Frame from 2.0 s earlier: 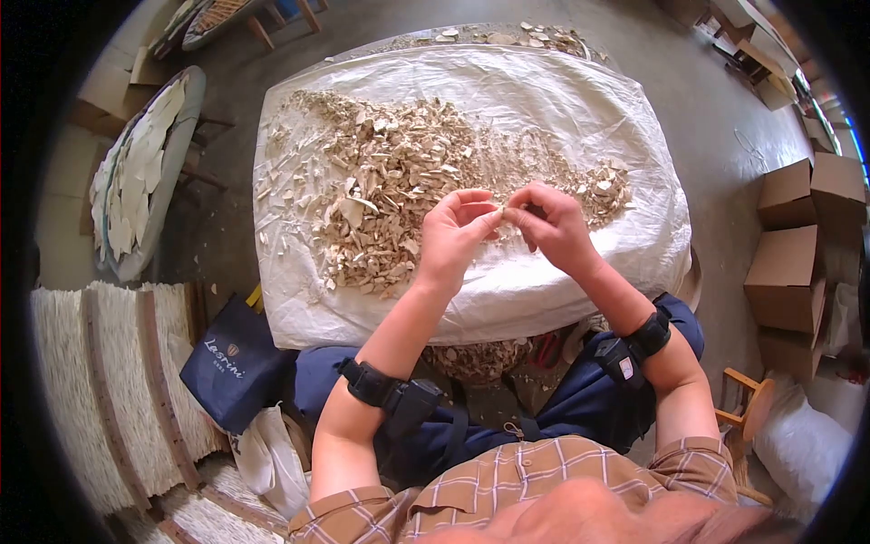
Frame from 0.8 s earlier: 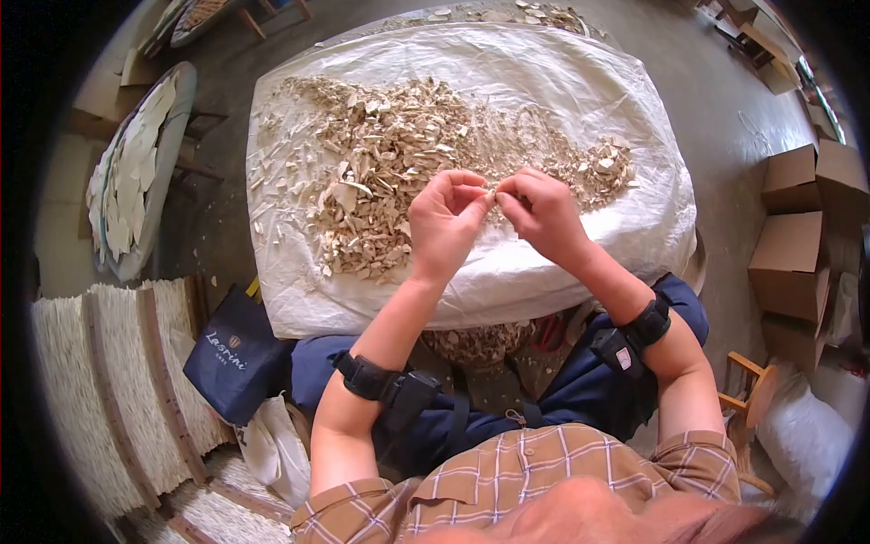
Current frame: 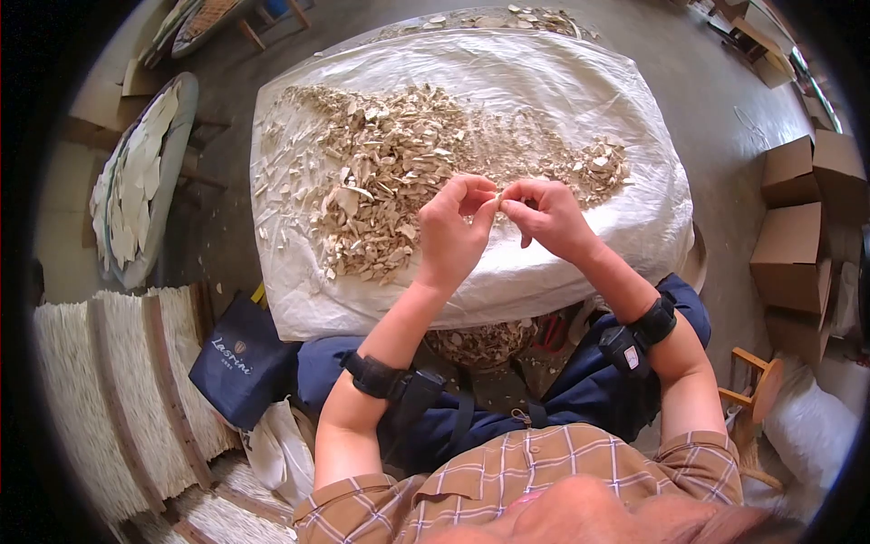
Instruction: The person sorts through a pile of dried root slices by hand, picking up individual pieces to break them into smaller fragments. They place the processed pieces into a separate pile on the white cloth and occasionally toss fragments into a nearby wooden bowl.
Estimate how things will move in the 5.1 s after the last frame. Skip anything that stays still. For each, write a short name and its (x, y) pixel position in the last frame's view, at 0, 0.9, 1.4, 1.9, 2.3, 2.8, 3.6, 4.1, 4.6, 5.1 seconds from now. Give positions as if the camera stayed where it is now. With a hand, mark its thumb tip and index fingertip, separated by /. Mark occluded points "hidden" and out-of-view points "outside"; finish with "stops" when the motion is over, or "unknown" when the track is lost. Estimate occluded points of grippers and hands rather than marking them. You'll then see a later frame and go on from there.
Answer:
small dried root slice with dark spot: (499, 196) (510, 185) (509, 186) (521, 188) (530, 197) (544, 230) (527, 249) (521, 273) (531, 265) (541, 256)
left hand: (494, 200)/(489, 186) (507, 189)/(509, 179) (506, 190)/(506, 184) (509, 187)/(517, 182) (494, 203)/(497, 199) (539, 208)/(544, 196) (518, 246)/(518, 242) (506, 264)/(518, 265) (532, 240)/(526, 254) (530, 243)/(532, 270)
right hand: (506, 204)/(501, 207) (520, 189)/(516, 192) (520, 190)/(516, 193) (531, 185)/(522, 192) (545, 191)/(537, 199) (555, 230)/(545, 236) (528, 254)/(521, 268) (532, 277)/(526, 294) (541, 250)/(540, 251) (554, 262)/(546, 272)

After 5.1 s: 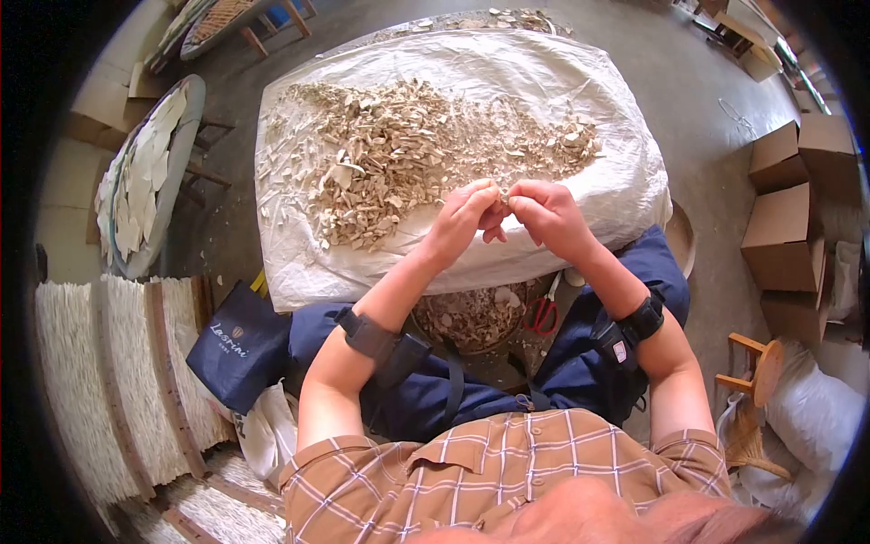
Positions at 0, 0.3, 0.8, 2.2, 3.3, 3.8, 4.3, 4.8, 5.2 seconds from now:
small dried root slice with dark spot: (504, 196) (505, 192) (507, 186) (505, 189) (510, 188) (515, 191) (515, 181) (509, 179) (508, 181)
left hand: (494, 184)/(497, 208) (499, 186)/(499, 208) (495, 179)/(496, 196) (483, 182)/(495, 181) (505, 185)/(503, 191) (507, 183)/(514, 189) (480, 167)/(486, 166) (503, 175)/(504, 176) (502, 174)/(503, 173)
right hand: (517, 200)/(512, 211) (513, 200)/(509, 208) (518, 186)/(516, 198) (516, 189)/(511, 194) (515, 191)/(508, 193) (526, 189)/(527, 204) (526, 180)/(517, 187) (513, 181)/(506, 192) (511, 182)/(502, 196)

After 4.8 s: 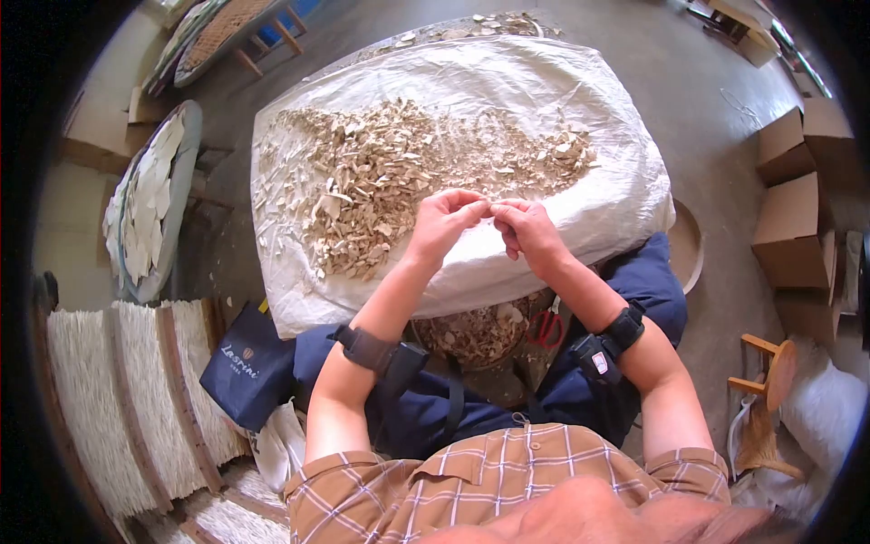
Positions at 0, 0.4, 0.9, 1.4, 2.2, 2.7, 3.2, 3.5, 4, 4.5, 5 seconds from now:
small dried root slice with dark spot: (491, 205) (490, 207) (485, 198) (475, 199) (716, 251) (563, 211) (492, 214) (488, 207) (481, 195) (488, 198) (492, 205)
left hand: (485, 202)/(487, 202) (484, 200)/(485, 198) (477, 196)/(482, 200) (477, 194)/(489, 203) (470, 196)/(488, 209) (503, 233)/(506, 225) (489, 221)/(490, 215) (493, 213)/(492, 205) (473, 196)/(478, 198) (483, 204)/(488, 202) (485, 208)/(490, 203)
right hand: (495, 207)/(489, 218) (494, 208)/(485, 223) (496, 199)/(492, 205) (487, 203)/(481, 198) (723, 244)/(719, 238) (580, 207)/(560, 192) (495, 209)/(478, 201) (503, 204)/(487, 196) (507, 205)/(489, 190) (500, 199)/(490, 197) (505, 195)/(496, 198)

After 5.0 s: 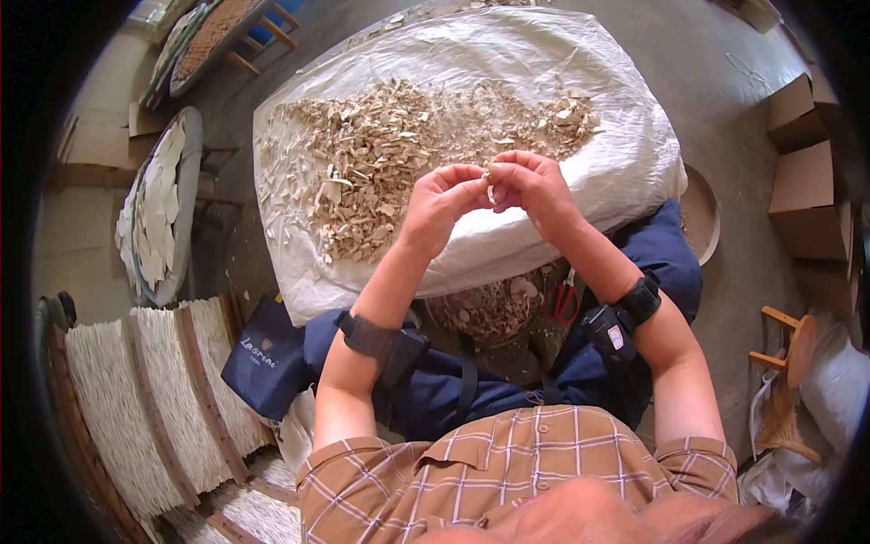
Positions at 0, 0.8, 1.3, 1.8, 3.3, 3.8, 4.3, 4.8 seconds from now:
left hand: (479, 179)/(485, 174) (475, 175)/(481, 165) (473, 175)/(482, 168) (475, 172)/(484, 168) (483, 179)/(485, 156) (440, 139)/(446, 125) (433, 153)/(446, 145) (438, 157)/(453, 153)
right hand: (499, 164)/(490, 169) (492, 175)/(488, 172) (496, 180)/(490, 180) (497, 178)/(492, 177) (501, 162)/(497, 169) (595, 126)/(579, 119) (726, 202)/(719, 198) (739, 161)/(729, 157)

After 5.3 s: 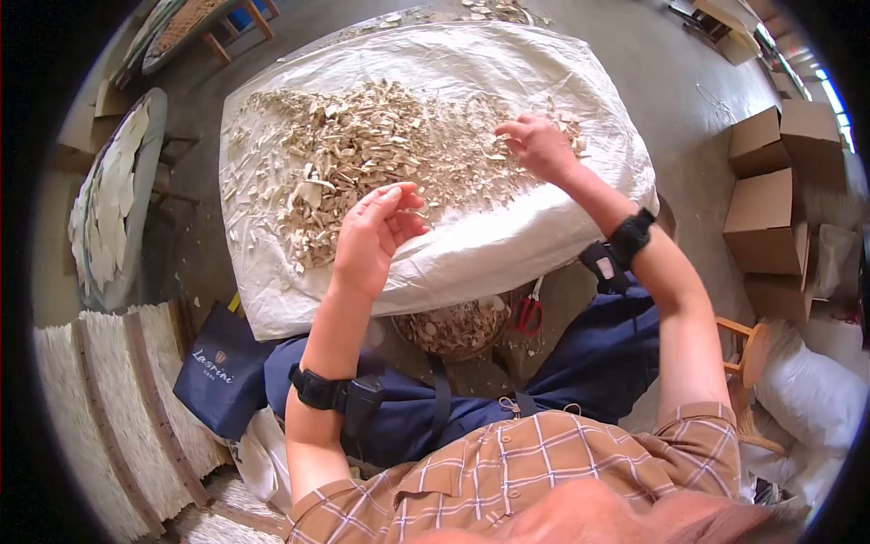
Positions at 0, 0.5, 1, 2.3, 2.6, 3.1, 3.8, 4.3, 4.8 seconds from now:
small dried root slice: hidden hidden (493, 184) (506, 181) (505, 182) (512, 189) hidden hidden hidden
left hand: (389, 192)/(409, 188) (410, 188)/(427, 185) (492, 189)/(491, 185) (501, 182)/(506, 187) (500, 180)/(503, 185) (497, 182)/(503, 187) (445, 164)/(442, 147) (376, 190)/(380, 171) (325, 188)/(333, 167)
right hand: (511, 139)/(499, 134) (503, 133)/(505, 133) (499, 187)/(493, 190) (520, 183)/(509, 202) (514, 184)/(507, 199) (531, 192)/(538, 210) (685, 193)/(677, 187) (741, 303)/(728, 294) (856, 206)/(784, 114)

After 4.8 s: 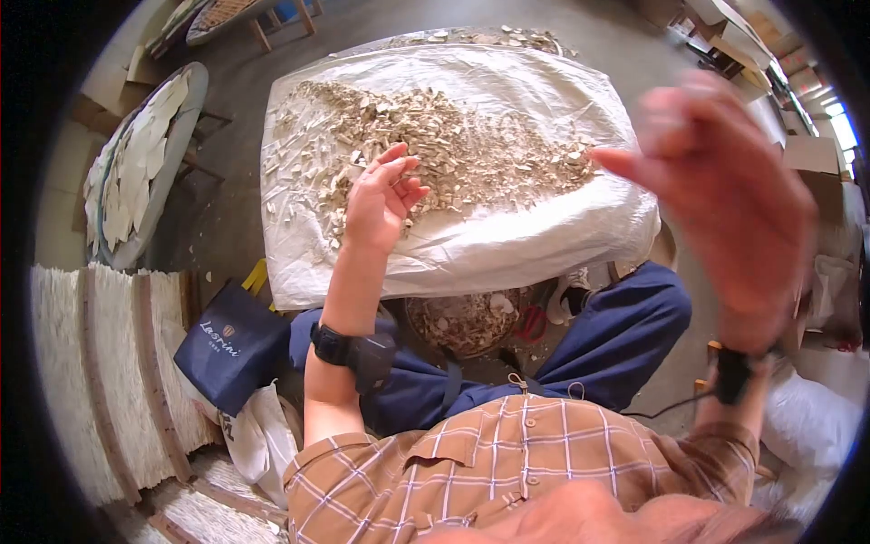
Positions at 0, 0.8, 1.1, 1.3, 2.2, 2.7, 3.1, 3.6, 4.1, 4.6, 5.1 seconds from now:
small dried root slice: hidden (501, 162) (512, 165) (505, 188) hidden hidden hidden hidden hidden hidden hidden
left hand: (395, 162)/(400, 147) (411, 150)/(417, 139) (471, 170)/(473, 165) (502, 185)/(505, 186) (501, 195)/(505, 198) (458, 155)/(469, 156) (400, 139)/(411, 136) (396, 139)/(408, 137) (392, 144)/(406, 141) (379, 153)/(392, 151) (396, 141)/(409, 140)
right hand: (726, 130)/(680, 104) (505, 165)/(507, 163) (516, 164)/(514, 168) (512, 190)/(511, 193) (664, 176)/(662, 175) (594, 159)/(581, 153) (514, 181)/(505, 182) (542, 161)/(533, 159) (551, 151)/(547, 141) (454, 161)/(447, 127) (513, 177)/(508, 176)

